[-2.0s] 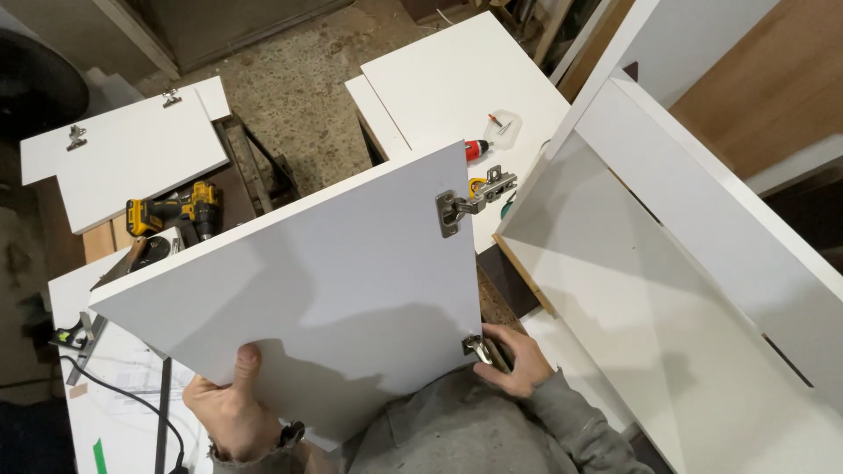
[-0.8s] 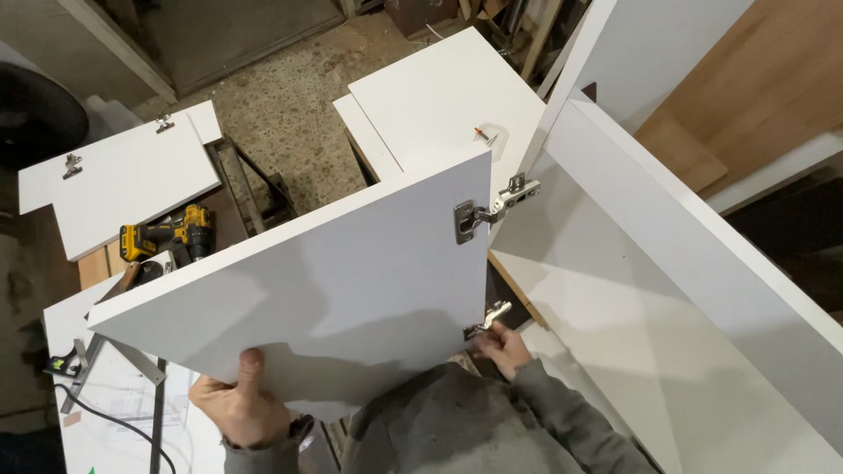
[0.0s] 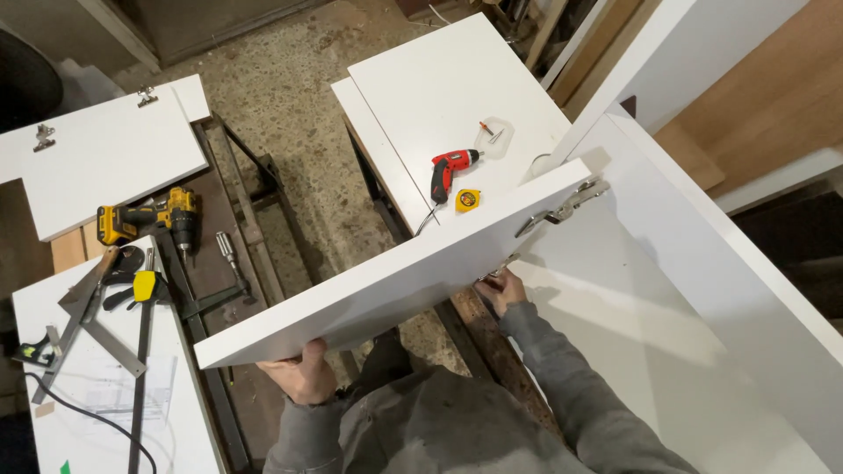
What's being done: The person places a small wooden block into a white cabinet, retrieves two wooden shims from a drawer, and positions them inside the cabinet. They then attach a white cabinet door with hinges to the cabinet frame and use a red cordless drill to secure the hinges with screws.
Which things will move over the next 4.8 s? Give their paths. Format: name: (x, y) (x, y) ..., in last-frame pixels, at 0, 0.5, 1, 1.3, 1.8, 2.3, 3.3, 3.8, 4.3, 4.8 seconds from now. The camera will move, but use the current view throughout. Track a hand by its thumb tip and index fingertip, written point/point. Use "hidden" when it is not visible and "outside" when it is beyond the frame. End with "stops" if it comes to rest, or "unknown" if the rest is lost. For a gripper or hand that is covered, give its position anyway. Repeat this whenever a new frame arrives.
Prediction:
white cabinet door with hinges: (402, 276) (415, 265) (440, 267) (452, 267) (462, 266) (469, 268) (443, 267) (436, 266) stops
left hand: (310, 344)/(278, 316) (331, 327)/(328, 316) (346, 323)/(337, 309) (357, 319)/(354, 301) (363, 319)/(364, 304) (364, 318)/(374, 301) (369, 309)/(367, 300) (379, 315)/(370, 303) (385, 308)/(338, 278) (384, 304)/(353, 298)
right hand: (504, 263)/(492, 263) (491, 276)/(492, 267) (483, 282)/(489, 265) (487, 277)/(497, 262) (490, 278)/(499, 264) (497, 273)/(498, 264) (495, 267)/(502, 256) (497, 272)/(503, 260) (494, 264)/(510, 255) (494, 273)/(517, 241)

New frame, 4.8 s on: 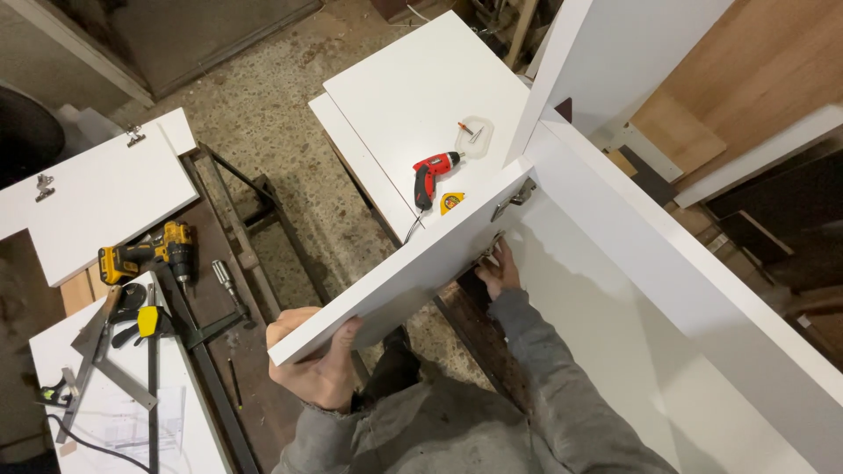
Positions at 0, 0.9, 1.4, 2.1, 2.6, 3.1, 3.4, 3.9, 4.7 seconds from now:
white cabinet door with hinges: (411, 270) (411, 270) (418, 274) (379, 289) (278, 314) (315, 311) (308, 289) (312, 293) (329, 238)
left hand: (354, 318)/(322, 315) (352, 322)/(327, 321) (357, 314)/(328, 310) (295, 336)/(278, 337) (122, 347)/(107, 335) (161, 276)/(159, 271) (166, 235)/(162, 234) (170, 233)/(168, 231) (253, 246)/(252, 252)
right hand: (480, 270)/(502, 236) (528, 245)/(538, 223) (554, 234)/(555, 218) (471, 255)/(488, 229) (375, 257)/(390, 229) (470, 241)/(418, 256) (472, 233)/(422, 247) (463, 239)/(426, 253) (412, 234)/(417, 221)

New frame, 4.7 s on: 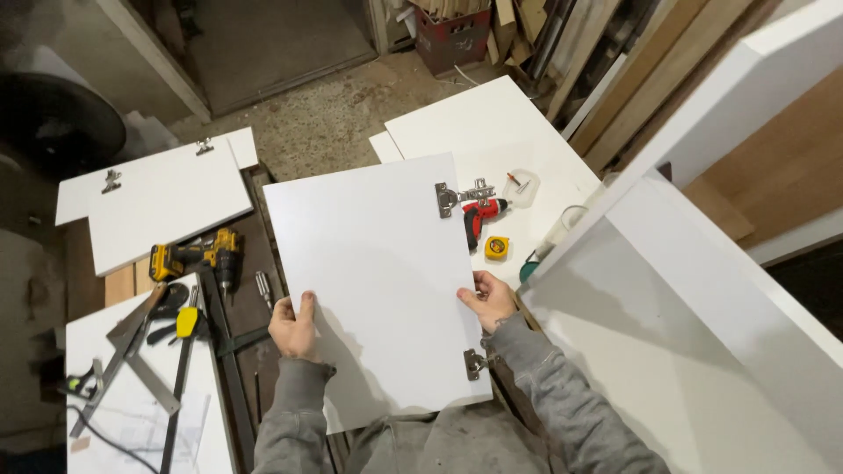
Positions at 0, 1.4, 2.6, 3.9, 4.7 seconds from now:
white cabinet door with hinges: (379, 290) (424, 211) (446, 228) stops
small dark screwdriver bit: hidden (529, 333) (529, 333) (543, 359) (525, 360)
left hand: (308, 294)/(305, 298) (419, 116)/(407, 120) (417, 331)/(424, 335) (378, 214)/(379, 212) (390, 217)/(392, 219)
right hand: (460, 290)/(464, 277) (414, 224)/(424, 232) (161, 305)/(156, 319) (519, 291)/(524, 294) (506, 283)/(512, 292)

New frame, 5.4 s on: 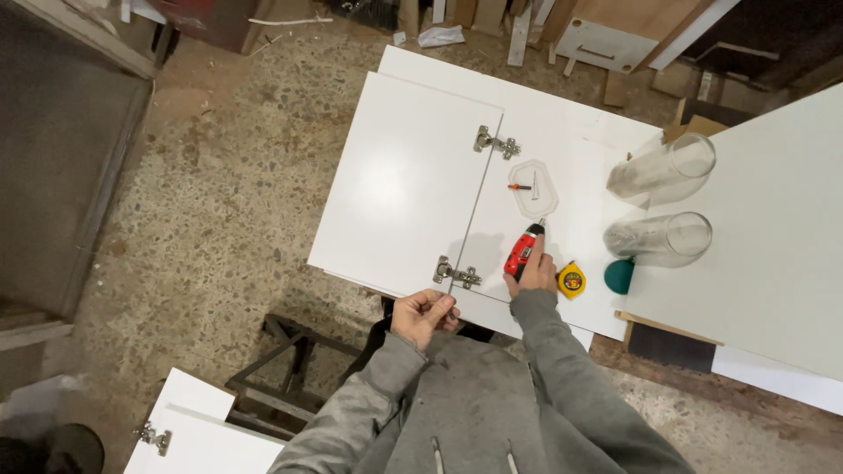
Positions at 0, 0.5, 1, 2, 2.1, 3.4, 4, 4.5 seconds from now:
red cordless drill: (524, 253) (531, 314) (531, 300) (540, 285) (537, 293) (521, 292) (514, 285) (516, 286)
small dark screwdriver bit: (450, 288) (456, 254) (479, 252) (492, 256) (497, 268) (492, 285) stops
left hand: (449, 300)/(451, 303) (436, 240)/(445, 241) (459, 247)/(469, 247) (441, 277)/(441, 264) (427, 296)/(439, 276) (426, 300)/(453, 273) stops
right hand: (505, 276)/(542, 236) (522, 337)/(525, 291) (528, 335)/(528, 291) (520, 304)/(539, 277) (510, 300)/(535, 279) (480, 292)/(506, 281) (472, 284)/(502, 275) (474, 284)/(503, 277)

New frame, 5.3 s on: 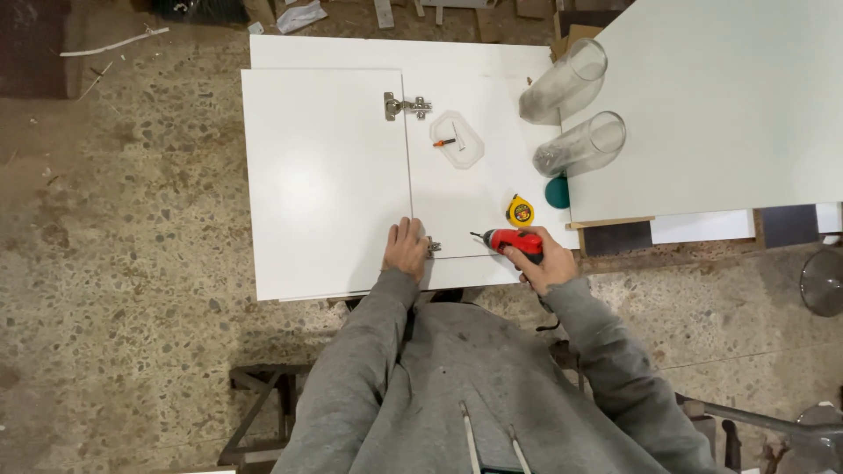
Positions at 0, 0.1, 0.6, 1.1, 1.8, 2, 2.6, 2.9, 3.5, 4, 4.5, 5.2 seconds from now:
red cordless drill: (515, 242) (519, 244) (515, 243) (507, 244) (495, 243) (498, 245) (500, 246) (500, 246) (498, 246) (498, 246) stops
small dark screwdriver bit: (476, 234) (479, 237) (476, 239) (469, 241) (459, 242) (462, 243) (463, 244) (463, 243) (462, 244) (461, 244) stops
left hand: (420, 251)/(422, 241) (422, 250)/(424, 242) (435, 255)/(432, 237) (439, 258)/(440, 240) stops
right hand: (507, 251)/(522, 231) (512, 253)/(525, 233) (508, 255)/(518, 232) (499, 255)/(509, 233) (486, 254)/(497, 233) (489, 255)/(501, 235) (493, 256)/(502, 237) (492, 257)/(503, 237) (490, 256)/(502, 237) (490, 257)/(501, 237) (481, 256)/(492, 236) (483, 255)/(495, 236)

